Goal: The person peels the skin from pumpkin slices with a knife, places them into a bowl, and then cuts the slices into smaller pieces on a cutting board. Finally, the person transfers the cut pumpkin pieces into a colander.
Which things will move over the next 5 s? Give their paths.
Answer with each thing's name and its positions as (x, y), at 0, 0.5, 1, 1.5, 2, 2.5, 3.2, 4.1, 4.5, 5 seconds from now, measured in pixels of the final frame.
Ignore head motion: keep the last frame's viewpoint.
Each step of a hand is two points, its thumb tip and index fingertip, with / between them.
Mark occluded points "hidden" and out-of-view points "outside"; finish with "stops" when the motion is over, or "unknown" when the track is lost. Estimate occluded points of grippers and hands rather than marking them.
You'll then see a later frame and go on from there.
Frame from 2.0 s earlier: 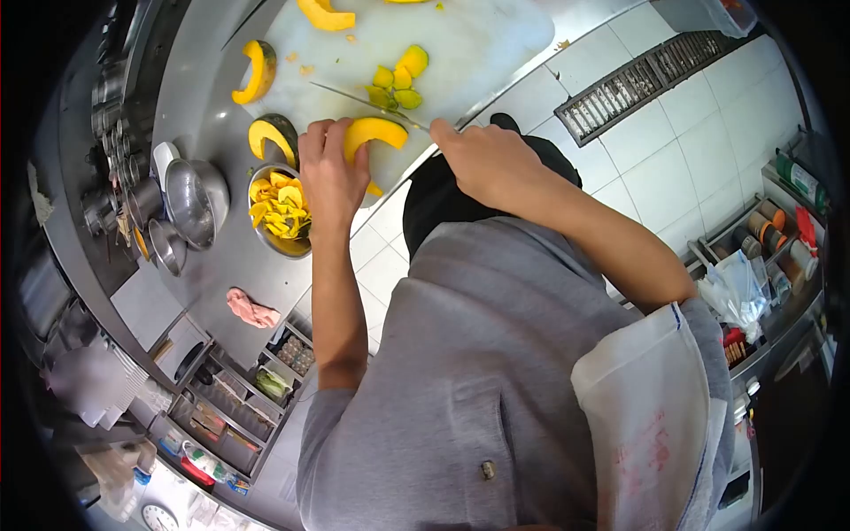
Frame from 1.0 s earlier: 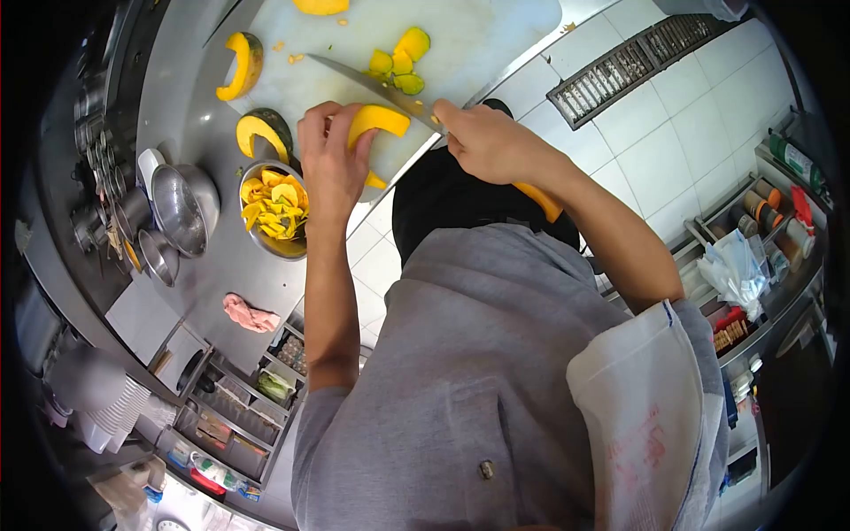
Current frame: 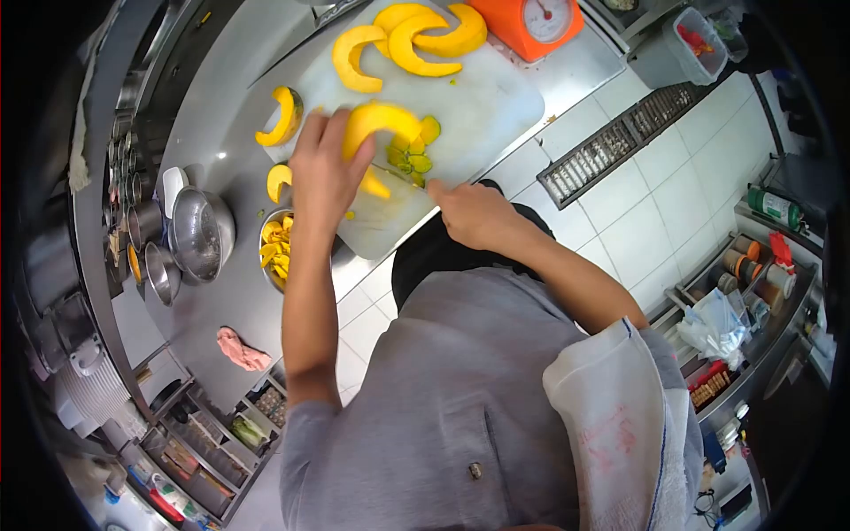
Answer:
kitchen knife with orange handle: (417, 183) (419, 193) (423, 207) (437, 208) (506, 147) (456, 159) (430, 169) (398, 124) (459, 164) (415, 209)
crescent pumpkin slice: (368, 119) (440, 76) (429, 81) stops
pile of pumpkin peel scraps: (414, 153) (414, 153) (414, 153) (414, 153) (414, 146) (363, 189) stops
left hand: (369, 140)/(352, 111) (428, 73)/(420, 64) (385, 183)/(371, 157) (391, 177)/(369, 153) (435, 158)/(430, 143) (370, 202)/(348, 192) (340, 155)/(321, 142) (339, 208)/(329, 199) (352, 199)/(330, 189) (367, 159)/(339, 149)
right hand: (450, 215)/(442, 197) (459, 220)/(449, 204) (458, 216)/(452, 201) (474, 214)/(469, 202) (528, 175)/(539, 160) (479, 182)/(475, 164) (470, 197)/(460, 174) (440, 139)/(422, 123) (497, 178)/(481, 169) (425, 216)/(429, 218)

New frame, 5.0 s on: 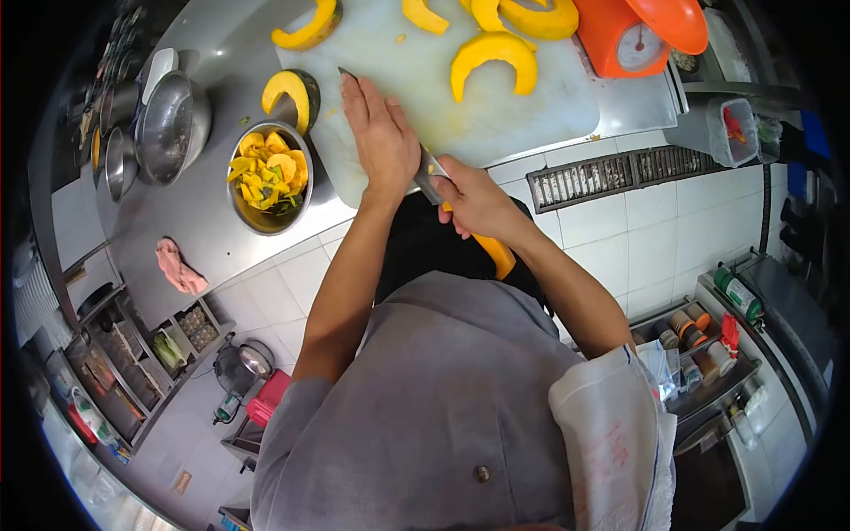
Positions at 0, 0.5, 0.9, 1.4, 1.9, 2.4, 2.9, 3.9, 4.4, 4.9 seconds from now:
kitchen knife with orange handle: (425, 170) (342, 204) (331, 182) (480, 150) (516, 171) (479, 177) (472, 181) (448, 151) (466, 158) (465, 203)
crescent pumpkin slice: (313, 29) (313, 29) (313, 29) (313, 29) (399, 89) (404, 130) (406, 140) (404, 137) (408, 146) (405, 159)
left hand: (394, 97)/(365, 76) (268, 144)/(243, 128) (230, 168)/(223, 156) (297, 59)/(285, 25) (411, 125)/(394, 87) (427, 155)/(412, 118) (420, 163)/(406, 121) (416, 167)/(405, 120) (403, 187)/(414, 142) (413, 183)/(410, 138)
right hand: (434, 181)/(436, 184) (349, 205)/(359, 207) (347, 195)/(355, 186) (489, 171)/(493, 172) (525, 200)/(525, 189) (513, 228)/(511, 199) (505, 226)/(509, 216) (479, 198)/(472, 175) (502, 210)/(501, 189) (492, 248)/(499, 236)

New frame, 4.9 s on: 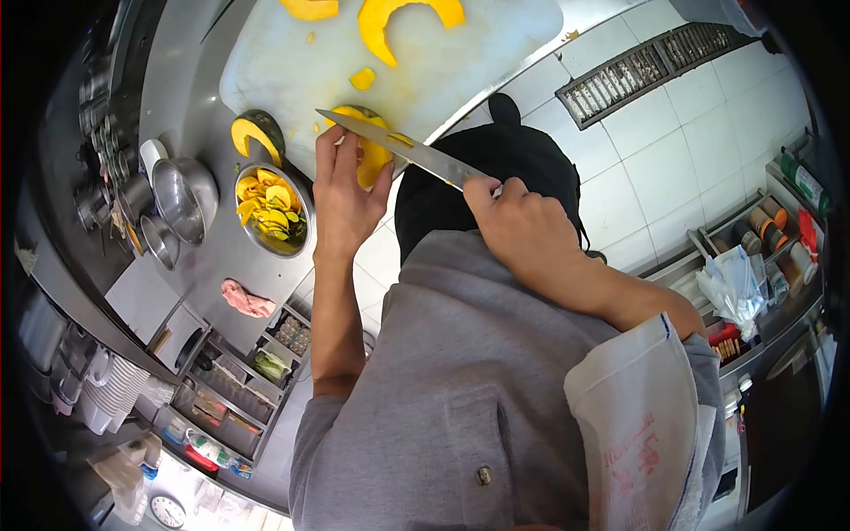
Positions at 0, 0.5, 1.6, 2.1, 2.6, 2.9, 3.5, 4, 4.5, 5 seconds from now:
kitchen knife with orange handle: (445, 167) (449, 173) (416, 137) (431, 167) (395, 138) (414, 135) (405, 147) (407, 137) (412, 143) (414, 134)
crescent pumpkin slice: (373, 145) (372, 148) (372, 139) (372, 153) (372, 150) (368, 156) stops
left hand: (388, 166)/(361, 127) (386, 166)/(362, 125) (388, 165)/(361, 121) (385, 168)/(359, 127) (388, 168)/(360, 124) (379, 184)/(362, 139) (383, 176)/(361, 132) (379, 175)/(351, 132) (373, 179)/(352, 128) (370, 189)/(349, 146)
right hand: (492, 205)/(494, 190) (498, 208)/(500, 196) (460, 177)/(447, 151) (478, 205)/(477, 191) (432, 173)/(430, 156) (467, 180)/(458, 156) (447, 180)/(440, 164) (462, 174)/(446, 149) (471, 178)/(454, 156) (469, 163)/(451, 141)

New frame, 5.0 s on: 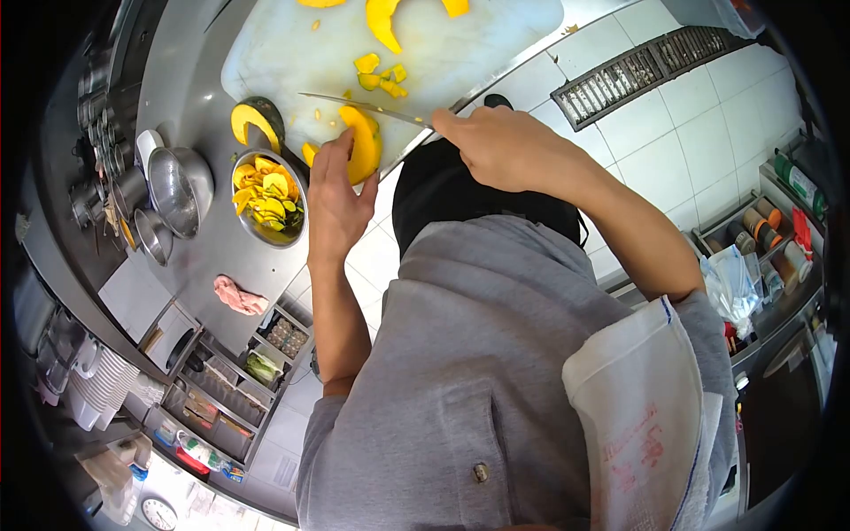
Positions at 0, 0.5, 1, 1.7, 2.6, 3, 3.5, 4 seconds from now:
kitchen knife with orange handle: (417, 119) (412, 125) (398, 120) (409, 132) (391, 119) (414, 113) (416, 141) (403, 136)
crescent pumpkin slice: (364, 146) (362, 135) (361, 131) (363, 130) (360, 124) (363, 124) stops
left hand: (370, 176)/(351, 131) (383, 154)/(346, 118) (387, 146)/(340, 116) (388, 140)/(338, 113) (389, 145)/(336, 108) (339, 141)/(332, 108) stops
right hand: (471, 149)/(453, 128) (457, 163)/(444, 136) (445, 149)/(431, 127) (465, 173)/(462, 153) (442, 149)/(440, 135) (453, 138)/(442, 120) (463, 177)/(464, 159) (450, 170)/(446, 158)

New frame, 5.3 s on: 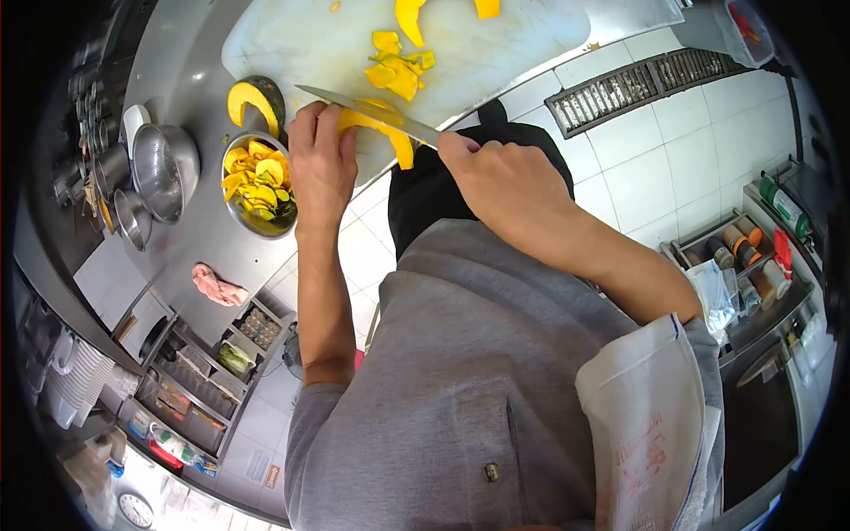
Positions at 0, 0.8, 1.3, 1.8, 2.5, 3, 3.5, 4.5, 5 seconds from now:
kitchen knife with orange handle: (422, 133) (403, 105) (424, 136) (411, 129) (415, 124) (405, 121) (407, 107) (405, 105) (400, 111)
crescent pumpkin slice: (380, 123) (367, 115) (367, 120) (362, 118) (353, 116) (353, 116) (346, 121) (341, 125) outside
left hand: (349, 129)/(341, 104) (346, 134)/(335, 105) (355, 133)/(344, 104) (355, 131)/(343, 103) (355, 127)/(339, 99) (359, 126)/(346, 101) (351, 133)/(336, 112) (340, 139)/(321, 116) outside
right hand: (474, 168)/(470, 153) (428, 131)/(418, 110) (467, 174)/(466, 160) (454, 164)/(447, 149) (464, 163)/(463, 148) (452, 157)/(447, 143) (455, 145)/(445, 125) (439, 135)/(431, 116) (441, 148)/(429, 124)

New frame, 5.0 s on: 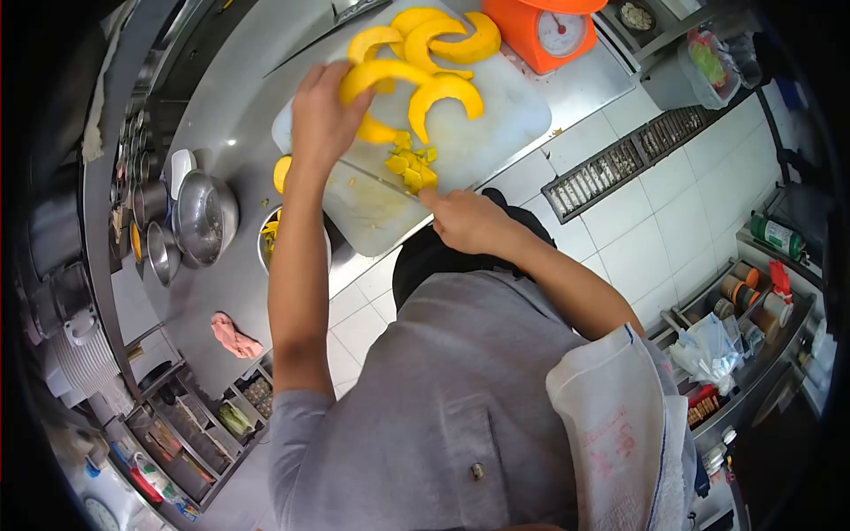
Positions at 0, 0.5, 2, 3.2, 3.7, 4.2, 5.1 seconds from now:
kitchen knife with orange handle: (410, 195) (421, 198) (456, 200) (475, 186) (465, 202) (414, 221) (349, 225)
crescent pumpkin slice: (364, 76) (413, 55) (421, 70) stops
pile of pumpkin peel scraps: (412, 163) (412, 163) (412, 163) (402, 176) (390, 173) (355, 197) (297, 242)
left hand: (369, 90)/(351, 66) (394, 93)/(373, 59) (396, 183)/(355, 168) (403, 168)/(387, 157) (394, 166)/(360, 153) (368, 167)/(350, 154) (252, 229)/(245, 225)
right hand: (441, 224)/(432, 206) (452, 221)/(450, 205) (478, 224)/(477, 208) (498, 209)/(506, 206) (473, 207)/(471, 216) (415, 222)/(422, 231) (356, 231)/(366, 234)

